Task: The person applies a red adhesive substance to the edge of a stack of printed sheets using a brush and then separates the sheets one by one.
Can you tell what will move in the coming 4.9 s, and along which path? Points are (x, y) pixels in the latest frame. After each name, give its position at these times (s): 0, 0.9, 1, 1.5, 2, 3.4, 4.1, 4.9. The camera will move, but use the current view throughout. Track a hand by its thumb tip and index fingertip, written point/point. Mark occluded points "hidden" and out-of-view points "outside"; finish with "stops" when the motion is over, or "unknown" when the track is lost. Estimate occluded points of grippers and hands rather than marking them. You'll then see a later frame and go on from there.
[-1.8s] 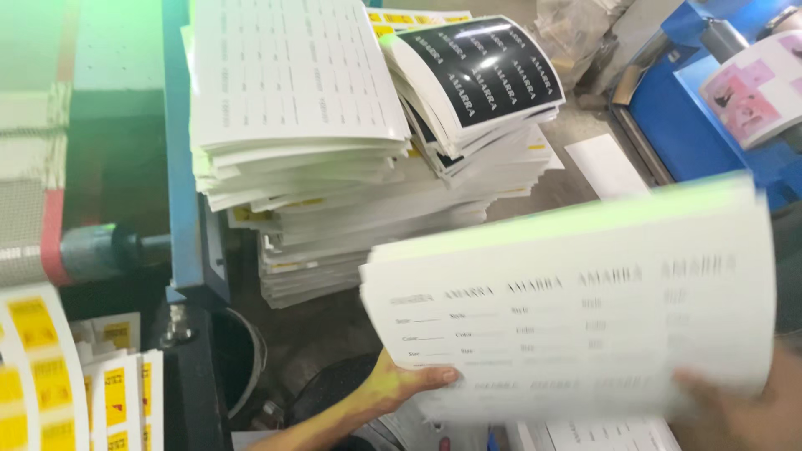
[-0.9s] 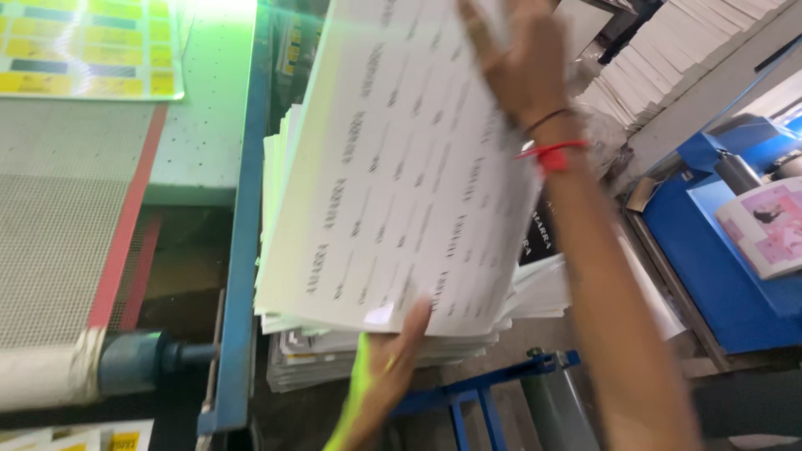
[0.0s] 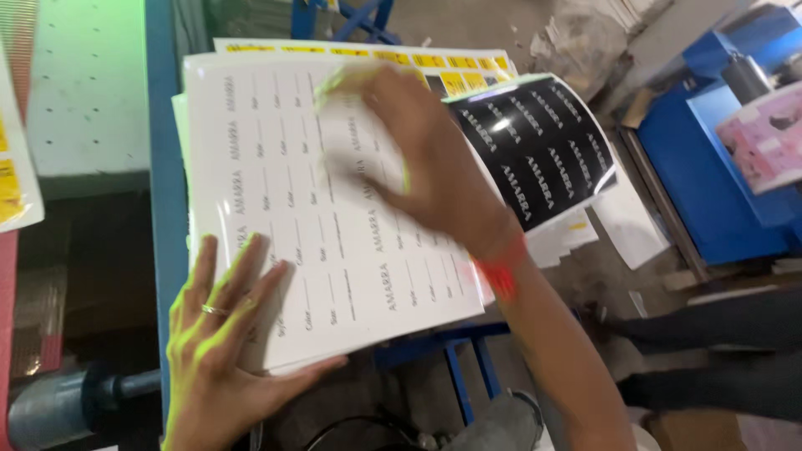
roll of white printed label paper: outside outside outside outside (598, 441) (565, 442) (581, 443) outside
right hand: (328, 193)/(335, 129) outside outside outside outside outside outside outside

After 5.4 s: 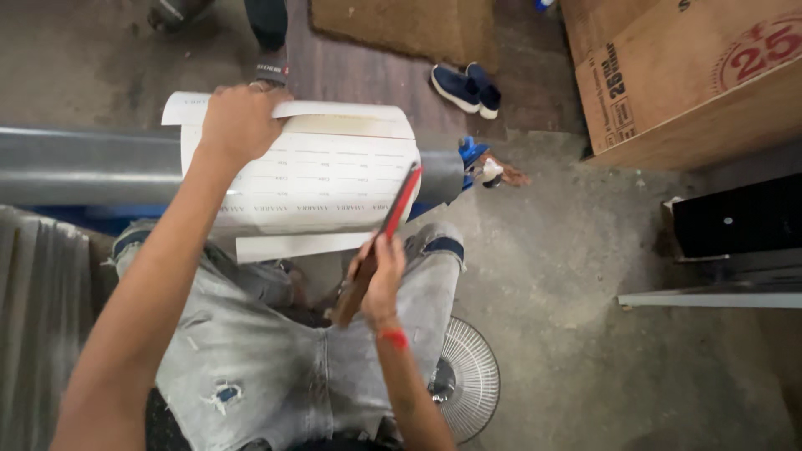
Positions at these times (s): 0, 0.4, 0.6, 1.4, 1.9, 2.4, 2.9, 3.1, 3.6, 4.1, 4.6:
roll of white printed label paper: (303, 169) (299, 181) (294, 176) (298, 184) (313, 172) (306, 200) (308, 193) (306, 208) (305, 193) (299, 184) (305, 177)
long red blade with brown handle: (378, 244) (327, 265) (378, 238) (394, 232) (348, 226) (326, 269) (397, 227) (331, 253) (372, 232) (395, 224) (343, 231)
bundle of creased AMARRA label sheets: (288, 110) (290, 139) (284, 117) (292, 129) (286, 119) (297, 154) (290, 140) (290, 146) (297, 137) (283, 127) (279, 111)
left hand: (290, 116)/(287, 99) (290, 167)/(290, 118) (268, 119)/(279, 96) (278, 142)/(286, 113) (267, 159)/(270, 113) (287, 193)/(285, 136) (276, 175)/(282, 130) (283, 185)/(285, 137) (281, 167)/(288, 125) (266, 137)/(267, 111) (264, 144)/(265, 112)
right hand: (384, 237)/(374, 238) (330, 233)/(323, 238) (387, 215)/(380, 216) (401, 208)/(393, 206) (350, 229)/(343, 232) (327, 245)/(319, 249) (388, 206)/(378, 211) (337, 228)/(329, 234) (371, 203)/(364, 208) (396, 207)/(390, 208) (339, 229)/(331, 239)

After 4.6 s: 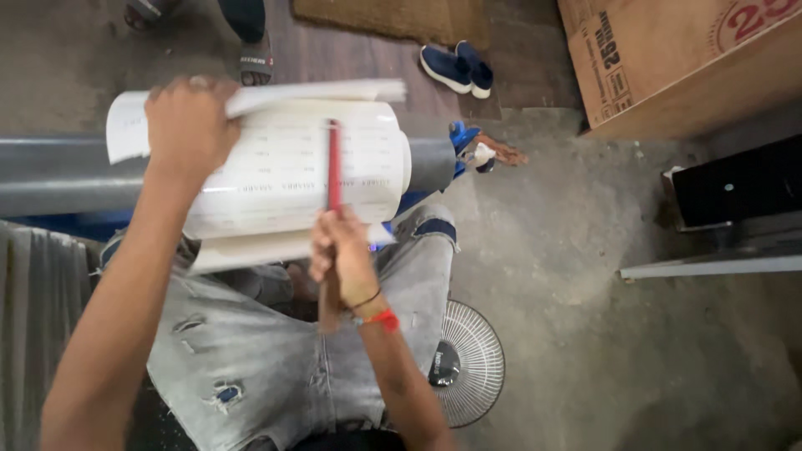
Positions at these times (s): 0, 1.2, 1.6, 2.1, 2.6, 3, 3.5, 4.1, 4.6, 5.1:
roll of white printed label paper: (291, 169) (301, 191) (288, 167) (297, 179) (299, 218) (301, 211) (291, 180) (302, 208) (300, 191) (294, 172)
long red blade with brown handle: (332, 223) (240, 265) (340, 230) (401, 222) (327, 264) (284, 264) (383, 224) (353, 256) (358, 225) (352, 216)
bundle of creased AMARRA label sheets: (257, 103) (288, 132) (265, 101) (279, 124) (285, 149) (282, 149) (284, 115) (281, 143) (286, 132) (275, 113)
left hand: (245, 138)/(243, 104) (263, 170)/(271, 122) (249, 135)/(244, 94) (266, 158)/(264, 116) (268, 189)/(280, 149) (263, 187)/(275, 142) (276, 126)/(270, 112) (289, 206)/(262, 136) (284, 170)/(273, 118) (265, 140)/(252, 110)
right hand: (329, 221)/(322, 231) (244, 225)/(241, 227) (343, 229)/(336, 235) (403, 210)/(397, 210) (321, 246)/(315, 251) (283, 253)/(277, 254) (381, 210)/(374, 214) (343, 234)/(332, 241) (366, 202)/(359, 208) (352, 205)/(343, 210)

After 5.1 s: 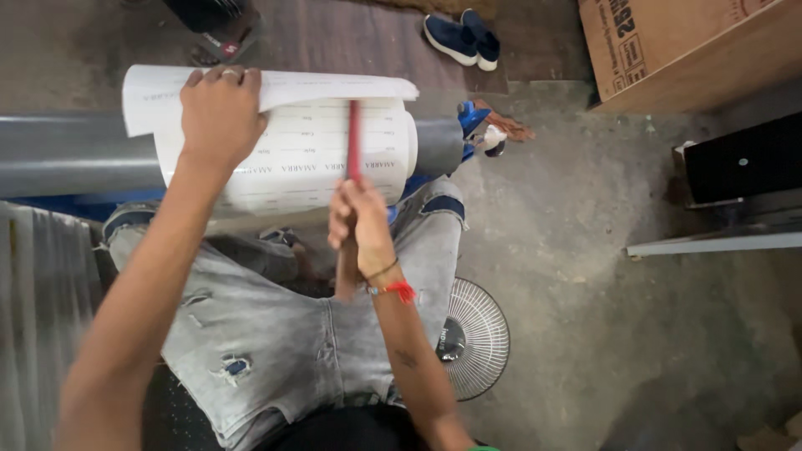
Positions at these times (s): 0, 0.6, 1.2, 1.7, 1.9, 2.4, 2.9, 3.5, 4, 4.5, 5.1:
roll of white printed label paper: (291, 153) (292, 184) (288, 154) (304, 179) (293, 190) (298, 181) (294, 158) (303, 196) (293, 173) (297, 203) (301, 184)
long red blade with brown handle: (351, 198) (368, 214) (343, 206) (330, 227) (326, 238) (398, 198) (340, 220) (276, 258) (378, 219) (313, 259) (310, 236)
bundle of creased AMARRA label sheets: (269, 90) (280, 121) (271, 85) (287, 120) (279, 121) (277, 119) (265, 85) (263, 129) (248, 105) (258, 131) (263, 115)
left hand: (259, 119)/(245, 88) (273, 153)/(264, 99) (259, 115)/(247, 89) (276, 163)/(271, 108) (253, 151)/(255, 109) (265, 156)/(258, 110) (253, 116)/(245, 84) (248, 168)/(254, 124) (231, 119)/(224, 88) (235, 180)/(234, 136) (248, 162)/(246, 116)
right hand: (350, 187)/(341, 193) (368, 181)/(359, 187) (347, 197)/(338, 204) (349, 185)/(341, 193) (323, 210)/(314, 215) (395, 178)/(384, 181) (344, 208)/(335, 213) (281, 225)/(273, 231) (383, 197)/(376, 204) (301, 226)/(292, 235) (330, 193)/(322, 203)

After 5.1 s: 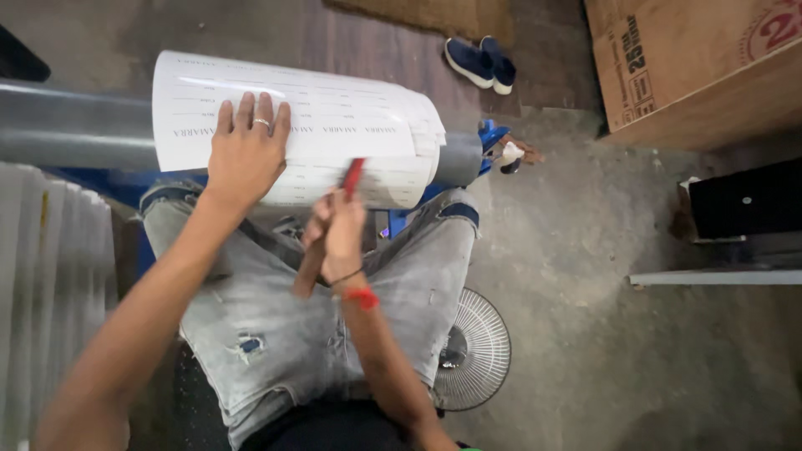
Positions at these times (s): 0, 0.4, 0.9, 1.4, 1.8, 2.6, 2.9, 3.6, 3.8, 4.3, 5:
roll of white printed label paper: (323, 178) (322, 163) (321, 194) (323, 173) (321, 194) (396, 148) stops
long red blade with brown handle: (332, 223) (384, 204) (316, 243) (408, 200) (301, 247) (377, 362) stops
bundle of creased AMARRA label sheets: (294, 110) (293, 95) (279, 122) (290, 116) (296, 124) (276, 124) (283, 168) (324, 193) (318, 200) (287, 195) (286, 216)
left hand: (275, 153)/(279, 110) (272, 119)/(268, 87) (257, 151)/(269, 114) (270, 151)/(270, 107) (272, 164)/(282, 121) (257, 163)/(274, 128) (273, 246)/(283, 207) (246, 243)/(216, 237) (160, 271)/(208, 231) (214, 305)/(202, 281) (133, 277)/(136, 265)
right hand: (350, 189)/(342, 197) (388, 191)/(379, 193) (306, 213)/(299, 219) (416, 183)/(409, 184) (301, 210)/(292, 216) (403, 349)/(392, 338) (473, 204)/(434, 208) (405, 264)/(406, 234) (412, 257)/(410, 228) (428, 249)/(397, 235) (471, 234)/(450, 213)

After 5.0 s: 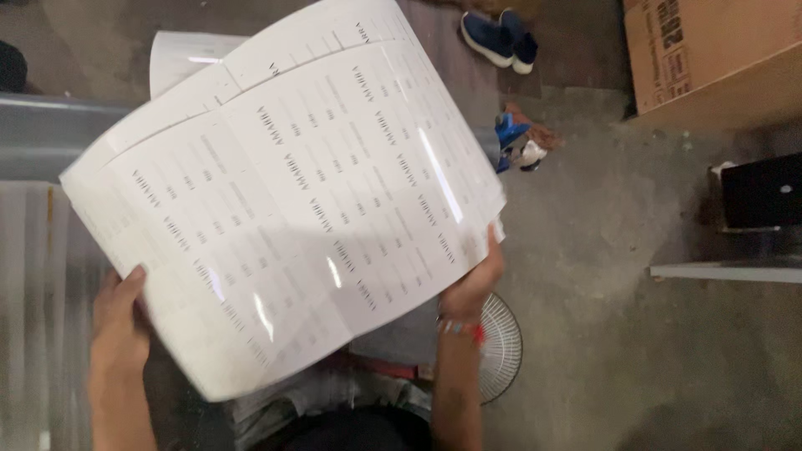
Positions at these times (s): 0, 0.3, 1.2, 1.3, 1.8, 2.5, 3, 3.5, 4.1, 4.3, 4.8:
long red blade with brown handle: (391, 370) (391, 370) (391, 370) (391, 370) (391, 370) (408, 372) (384, 331) (434, 342) (514, 280) (435, 355) (433, 234)
bundle of creased AMARRA label sheets: (291, 207) (319, 199) (379, 179) (377, 187) (273, 206) (271, 224) (279, 218) (295, 213) (264, 232) (279, 233) (223, 230)
left hand: (135, 267)/(139, 253) (110, 252)/(108, 218) (228, 233)/(200, 208) (221, 221)/(185, 197) (322, 310)/(311, 269) (336, 282)/(336, 270) (359, 296)/(357, 278) (362, 301)/(363, 291) (353, 303)/(366, 286) (362, 298)/(373, 277) (324, 306)/(331, 304)
right hand: (485, 230)/(464, 206) (551, 226)/(531, 193) (580, 268)/(576, 235) (545, 283)/(569, 259) (223, 411)/(214, 369) (427, 383)/(428, 359) (397, 329)/(405, 319) (431, 348)/(442, 347) (512, 303)/(512, 305) (455, 363)/(468, 346) (434, 250)/(455, 242)

